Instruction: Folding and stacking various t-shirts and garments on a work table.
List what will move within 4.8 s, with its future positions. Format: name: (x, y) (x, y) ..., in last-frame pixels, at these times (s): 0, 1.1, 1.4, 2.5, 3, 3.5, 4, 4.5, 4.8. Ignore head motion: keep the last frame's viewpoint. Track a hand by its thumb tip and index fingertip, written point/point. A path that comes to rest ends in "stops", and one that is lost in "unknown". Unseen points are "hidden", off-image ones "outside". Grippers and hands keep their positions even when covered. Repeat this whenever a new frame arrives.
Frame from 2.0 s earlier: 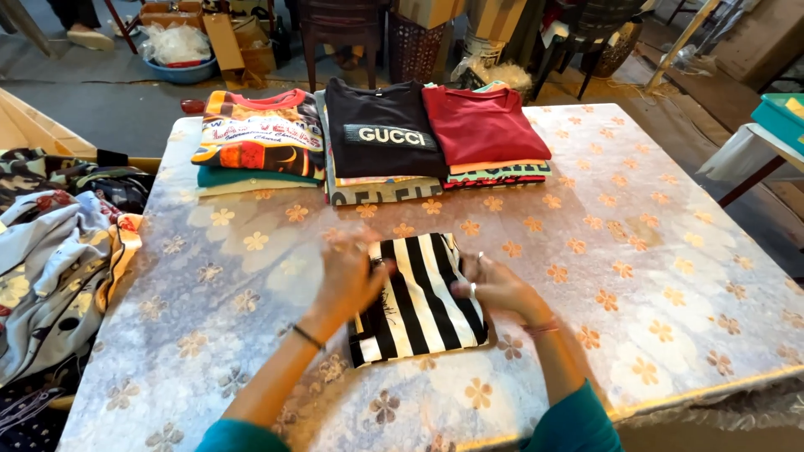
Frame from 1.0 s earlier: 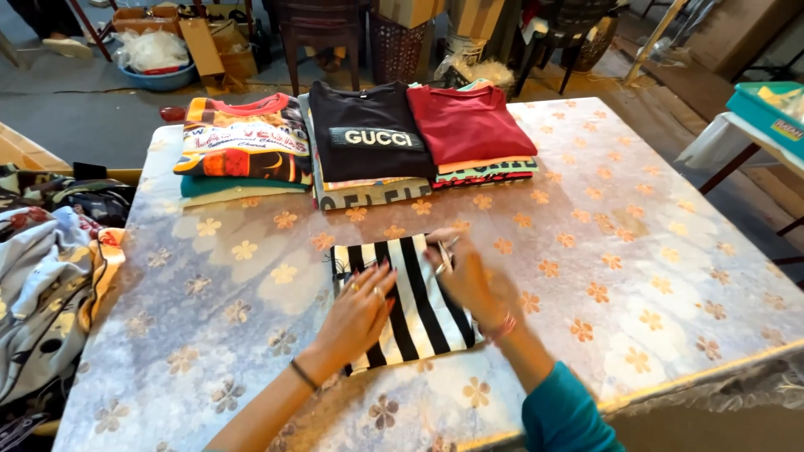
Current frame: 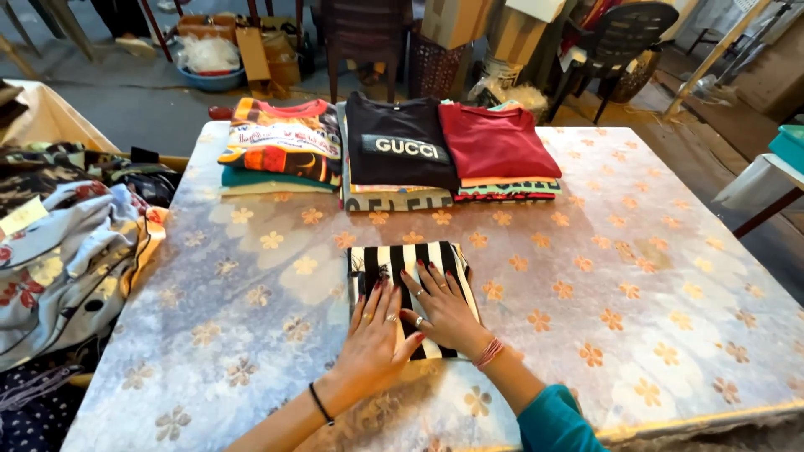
left hand: (418, 334)/(393, 288) (382, 359)/(383, 344) (382, 356)/(391, 338) (382, 335)/(383, 317) (429, 335)/(400, 270) (428, 334)/(401, 270) (429, 335)/(405, 273) (428, 334)/(405, 273) (448, 352)/(433, 293)
right hand: (403, 314)/(405, 271) (411, 308)/(418, 267) (411, 307)/(418, 267) (409, 305)/(417, 266) (409, 297)/(417, 260) (476, 249)/(480, 247) (459, 250)/(461, 252) (448, 252)/(463, 233) (441, 258)/(447, 238)

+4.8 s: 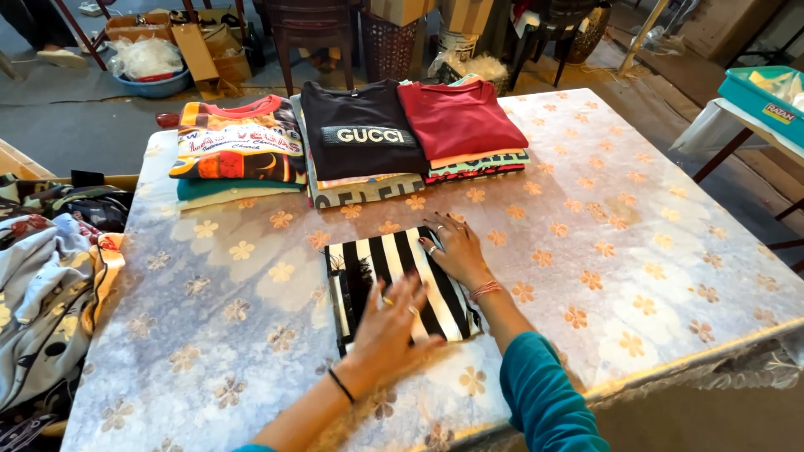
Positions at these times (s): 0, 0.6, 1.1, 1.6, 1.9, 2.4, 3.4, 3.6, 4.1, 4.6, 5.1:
black and white striped t-shirt: (400, 290) (406, 293) (414, 280) (403, 286) (398, 293) stops
left hand: (441, 335)/(418, 279) (463, 328)/(450, 307) (369, 263)/(361, 279) (332, 228)/(345, 236) (326, 242)/(333, 243) (328, 250)/(320, 234) (335, 263)/(319, 256) (334, 261)/(322, 263) (333, 268)/(324, 277) (342, 286)/(325, 308) (347, 315)/(330, 327)
right hand: (422, 242)/(425, 221) (441, 229)/(442, 220) (510, 239)/(502, 233) (467, 213)/(460, 213) (448, 226)/(442, 222) (438, 237)/(441, 220) (440, 259)/(454, 263) (440, 260)/(452, 263) (440, 260)/(453, 264) (439, 275)/(460, 284) (451, 295)/(471, 302)

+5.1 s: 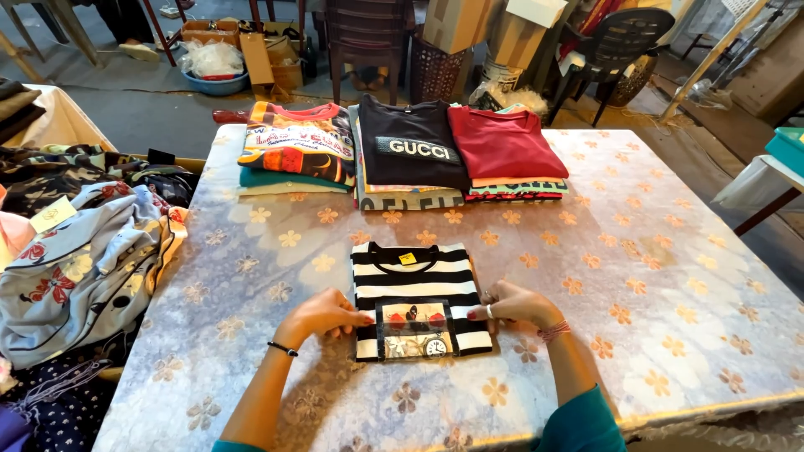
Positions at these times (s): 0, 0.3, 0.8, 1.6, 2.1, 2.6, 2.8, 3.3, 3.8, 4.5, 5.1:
left hand: (368, 318)/(350, 328) (371, 331)/(352, 340) (366, 354)/(348, 353) (415, 297)/(402, 258) (418, 299)/(405, 256) (413, 290)/(388, 251) (381, 268)/(351, 244) (375, 263)/(356, 254) (374, 248)/(364, 241) (371, 280)/(372, 259) (387, 305)/(384, 267)
right hand: (471, 313)/(490, 323) (475, 328)/(495, 329) (483, 337)/(490, 335) (421, 288)/(433, 248) (421, 289)/(439, 247) (431, 277)/(449, 245) (464, 263)/(482, 245) (461, 269)/(472, 262) (469, 253)/(470, 248) (467, 291)/(464, 252) (461, 303)/(455, 267)

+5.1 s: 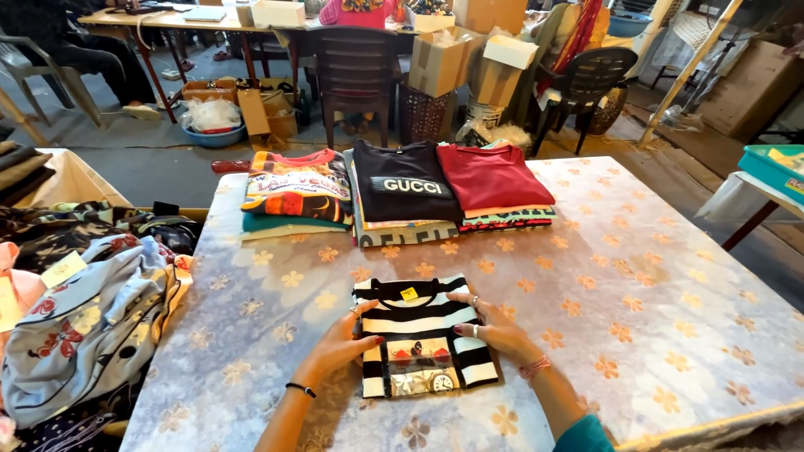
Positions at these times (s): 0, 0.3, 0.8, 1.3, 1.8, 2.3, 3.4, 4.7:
black and white striped t-shirt: (422, 335) (420, 333) (417, 326) (416, 323) (414, 316) (429, 285) (399, 167) (405, 180)
left hand: (382, 340)/(377, 302) (379, 338)/(368, 290) (377, 331)/(365, 284) (378, 330)/(364, 283) (375, 325)/(361, 275) (391, 298)/(384, 247) (369, 175)/(357, 153) (386, 290)/(378, 274)
right hand: (454, 332)/(447, 296) (455, 324)/(450, 285) (457, 320)/(450, 280) (458, 317)/(450, 275) (460, 312)/(455, 269) (471, 291)/(469, 249) (431, 168)/(428, 148) (440, 278)/(445, 267)

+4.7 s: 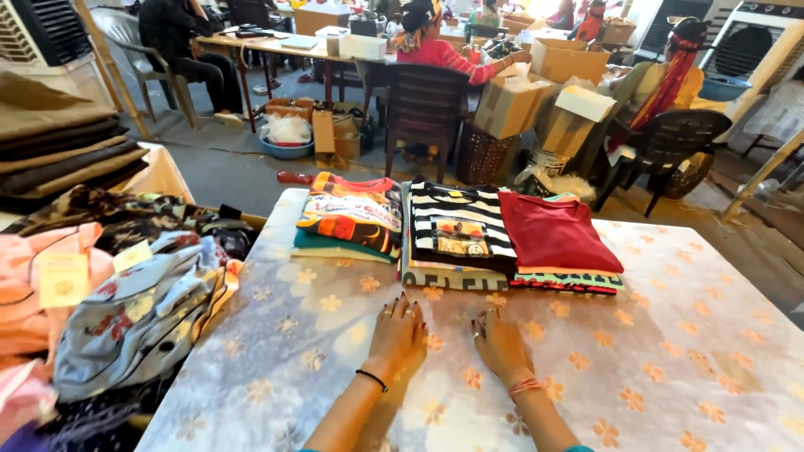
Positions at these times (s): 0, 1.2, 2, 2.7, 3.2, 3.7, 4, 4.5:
dark green t-shirt: hidden outside outside (376, 325) (366, 321) (368, 320) (377, 326) (507, 308)
left hand: (421, 325)/(415, 307) outside outside (438, 277)/(445, 281) (417, 332)/(415, 317) (421, 330)/(421, 310) (410, 329)/(413, 304) (392, 294)/(397, 277)
right hand: (479, 324)/(487, 313) (473, 336)/(482, 339) (472, 337)/(481, 341) (480, 335)/(492, 338) (451, 346)/(461, 320) (442, 354)/(444, 330) (494, 337)/(495, 311) (654, 313)/(651, 306)

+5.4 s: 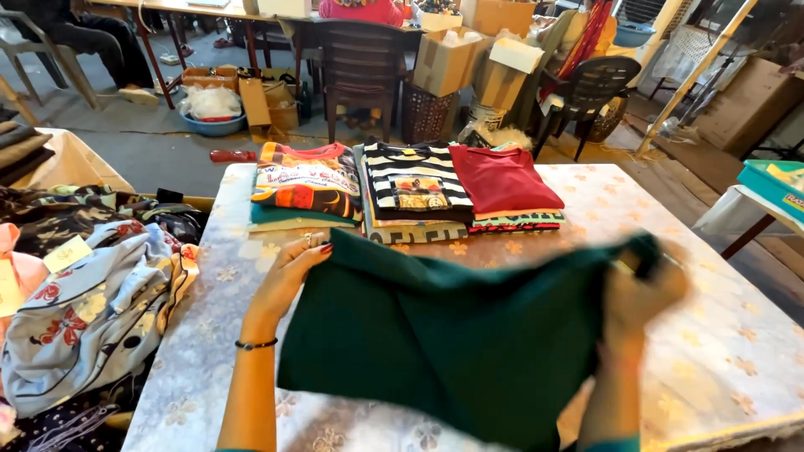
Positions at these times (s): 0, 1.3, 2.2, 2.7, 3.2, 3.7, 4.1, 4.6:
dark green t-shirt: (452, 336) (423, 306) (413, 335) (408, 329) (405, 326) (404, 332) (410, 340) (410, 340)
left hand: (326, 253)/(334, 256) (306, 332)/(307, 345) (325, 266)/(299, 261) (307, 253)/(302, 254) (302, 249)/(298, 247) (301, 255)/(289, 253) (392, 295)/(378, 269) (329, 291)/(293, 269)
right hand: (630, 246)/(639, 248) (539, 336)/(536, 327) (489, 253)/(498, 260) (506, 230)/(511, 230) (497, 234)/(500, 233) (493, 241)/(497, 241) (408, 291)/(414, 273) (484, 275)/(504, 251)

